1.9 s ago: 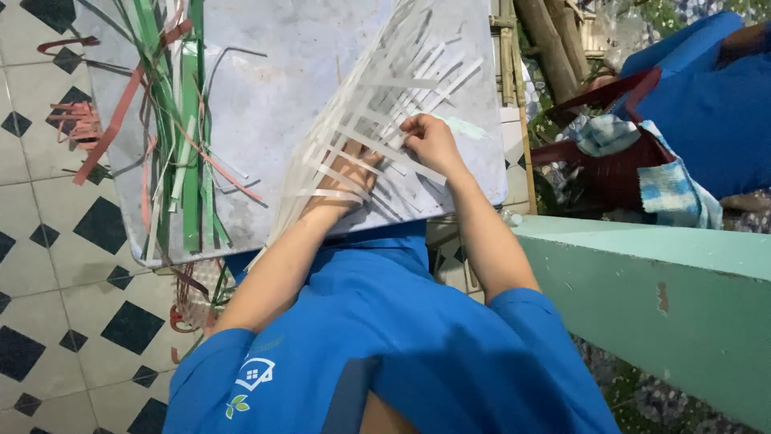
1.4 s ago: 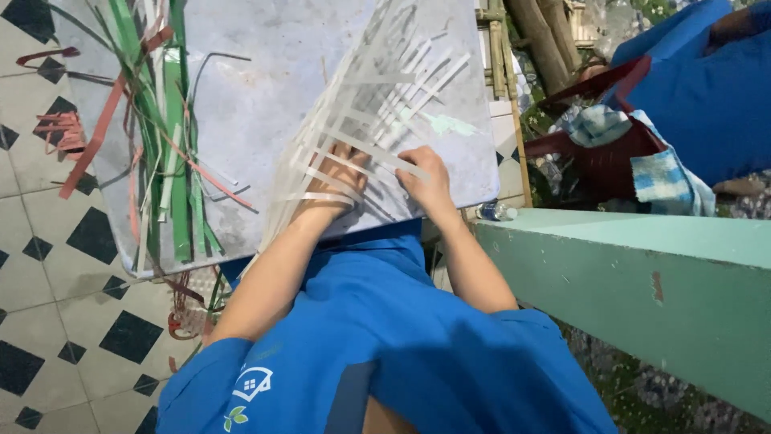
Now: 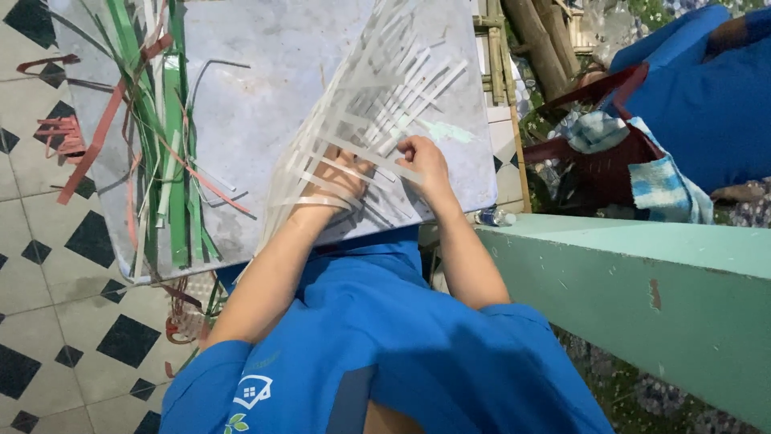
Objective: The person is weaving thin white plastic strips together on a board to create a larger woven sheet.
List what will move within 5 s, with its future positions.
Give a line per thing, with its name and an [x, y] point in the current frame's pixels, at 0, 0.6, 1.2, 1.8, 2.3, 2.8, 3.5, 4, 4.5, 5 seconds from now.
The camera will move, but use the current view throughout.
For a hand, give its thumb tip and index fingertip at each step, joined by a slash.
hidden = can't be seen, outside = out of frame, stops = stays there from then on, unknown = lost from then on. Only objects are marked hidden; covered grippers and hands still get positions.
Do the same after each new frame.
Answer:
white woven plastic strip sheet: [358, 121] [357, 117] [346, 116] [342, 117] [338, 117] [336, 121] [344, 123] [351, 126] [348, 127] [333, 121]
left hand: [364, 176]/[371, 163] [359, 181]/[362, 169] [335, 181]/[336, 167] [330, 206]/[327, 184] [327, 206]/[324, 191] [321, 205]/[317, 200] [315, 198]/[313, 176] [336, 218]/[336, 221] [339, 212]/[340, 205] [329, 212]/[321, 198]
right hand: [400, 165]/[401, 152] [392, 148]/[390, 137] [390, 147]/[391, 140] [389, 148]/[390, 141] [390, 165]/[391, 150] [386, 167]/[387, 156] [380, 166]/[385, 160] [379, 160]/[384, 155] [379, 154]/[380, 151] [387, 154]/[383, 151]

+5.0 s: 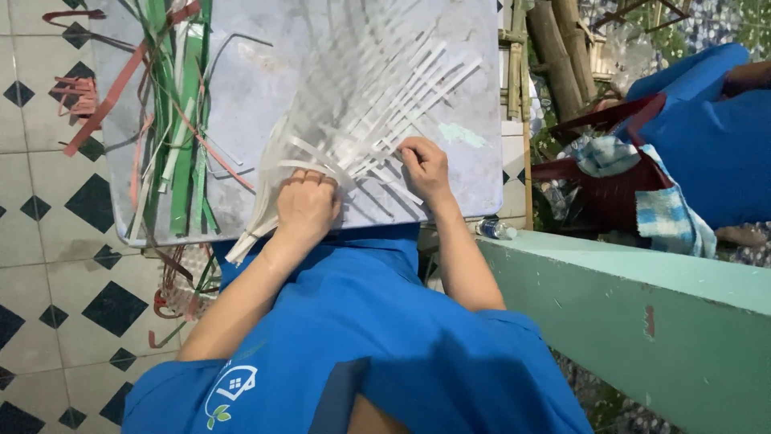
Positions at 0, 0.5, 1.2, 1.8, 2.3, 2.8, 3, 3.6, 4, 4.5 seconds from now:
white woven plastic strip sheet: [353, 111] [354, 115] [367, 116] [367, 117] [342, 104] [333, 94] [333, 96] [335, 88] [364, 102] [339, 112]
left hand: [337, 202]/[331, 187] [342, 205]/[335, 198] [342, 200]/[350, 194] [343, 204]/[351, 182] [335, 193]/[330, 182] [311, 195]/[307, 162] [310, 197]/[310, 167] [319, 210]/[321, 178] [275, 169]/[264, 109] [233, 154]/[234, 104]
right hand: [401, 151]/[398, 148] [386, 159]/[390, 142] [369, 170]/[397, 161] [368, 163]/[393, 155] [380, 175]/[397, 147] [443, 156]/[433, 147] [426, 157]/[418, 149] [346, 162]/[346, 159] [359, 185]/[360, 173] [380, 264]/[363, 238]

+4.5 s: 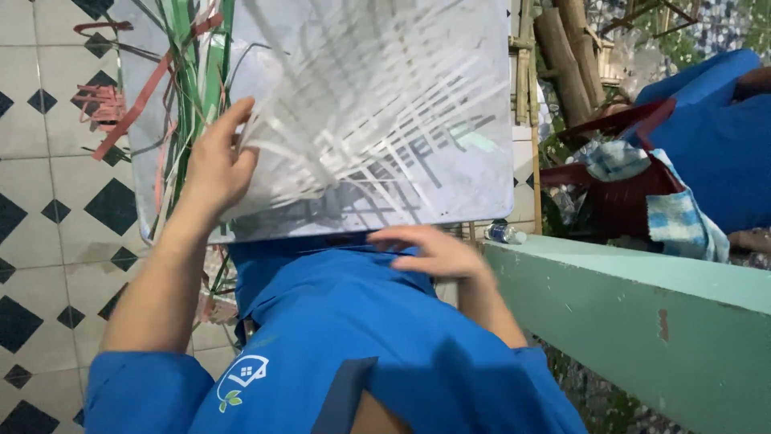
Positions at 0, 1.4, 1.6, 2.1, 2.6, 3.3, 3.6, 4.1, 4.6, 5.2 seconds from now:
white woven plastic strip sheet: [355, 108] [371, 115] [379, 122] [375, 120] [374, 117] [372, 119] [374, 118] [382, 124] [383, 121] [374, 117]
left hand: [251, 150]/[253, 100] [317, 179]/[310, 169] [317, 189]/[311, 187] [321, 193]/[310, 187] [314, 184]/[305, 182] [313, 187]/[317, 171] [327, 193]/[322, 188] [337, 196]/[337, 188] [327, 182]/[329, 175] [292, 179]/[300, 173]
right hand: [395, 259]/[378, 234] [386, 173]/[381, 167] [387, 174]/[385, 165] [401, 164]/[398, 147] [403, 179]/[399, 170] [376, 188]/[380, 171] [385, 177]/[389, 164] [385, 181]/[389, 166] [391, 200]/[392, 178] [379, 207]/[373, 196]

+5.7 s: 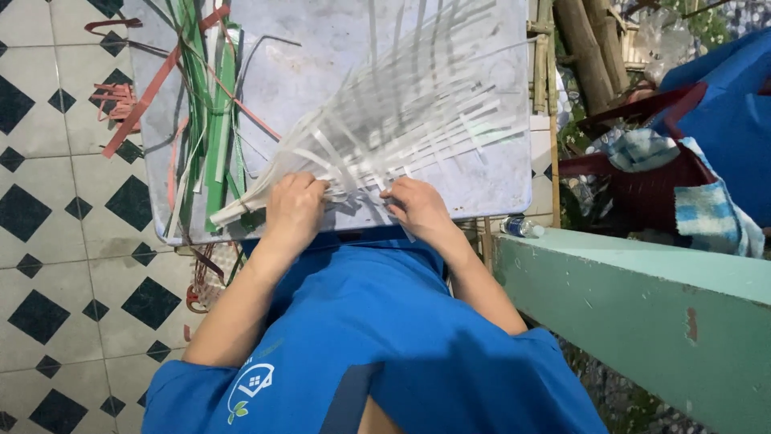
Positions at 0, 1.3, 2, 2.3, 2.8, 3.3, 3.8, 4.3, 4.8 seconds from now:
white woven plastic strip sheet: [385, 121] [388, 131] [391, 134] [394, 133] [400, 138] [387, 125] stops
left hand: [324, 195]/[325, 189] [339, 195]/[341, 202] [344, 201]/[342, 208] [354, 204]/[351, 204] [371, 209]/[364, 204] [362, 195]/[349, 199] [363, 194]/[354, 196] [369, 190]/[363, 192] [366, 180]/[361, 184]
right hand: [390, 209]/[385, 198] [383, 185]/[389, 186] [398, 182]/[398, 181] [393, 188]/[392, 185] [388, 182]/[398, 177] [408, 149]/[404, 153] [398, 167]/[395, 158] [417, 173]/[419, 163] [409, 191]/[406, 179]

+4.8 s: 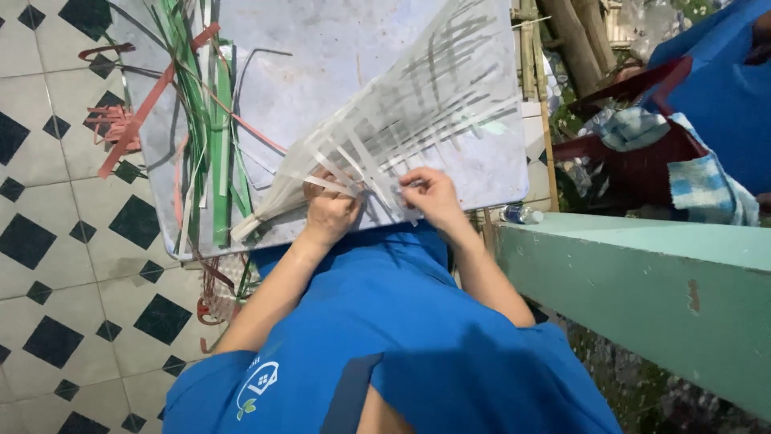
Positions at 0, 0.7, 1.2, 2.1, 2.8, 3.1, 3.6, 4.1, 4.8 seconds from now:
white woven plastic strip sheet: [379, 127] [388, 127] [389, 125] [396, 129] [396, 130] [400, 131] [394, 133] [399, 134] [390, 129]
right hand: [407, 190]/[404, 179] [381, 180]/[390, 166] [383, 164]/[384, 155] [414, 151]/[412, 147] [400, 156]/[401, 159] [397, 147]/[400, 155] [400, 201]/[401, 193] [378, 208]/[383, 205] [364, 167]/[357, 166]

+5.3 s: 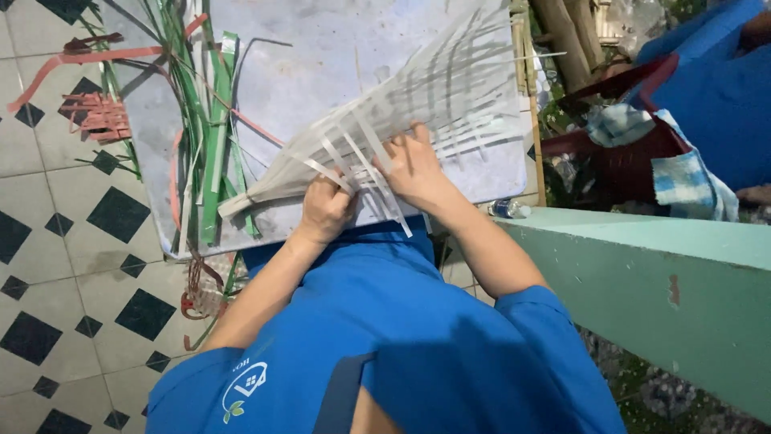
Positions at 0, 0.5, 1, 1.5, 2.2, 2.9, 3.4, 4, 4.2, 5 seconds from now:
white woven plastic strip sheet: [383, 118] [386, 123] [385, 124] [382, 126] [393, 136] [394, 133] stops
left hand: [361, 183]/[352, 189] [366, 184]/[351, 194] [359, 183]/[350, 193] [342, 210]/[337, 201] [344, 201]/[341, 199] [379, 206]/[388, 194] [387, 204]/[391, 196] [385, 205]/[386, 204] [386, 204]/[391, 200] [382, 208]/[382, 199]
right hand: [377, 157]/[386, 161] [381, 178]/[391, 184] [384, 194]/[391, 195] [390, 187]/[388, 186] [387, 198]/[389, 195] [393, 200]/[384, 196] [411, 228]/[401, 223] [424, 194]/[421, 189] [412, 196]/[413, 192] [375, 225]/[381, 216]

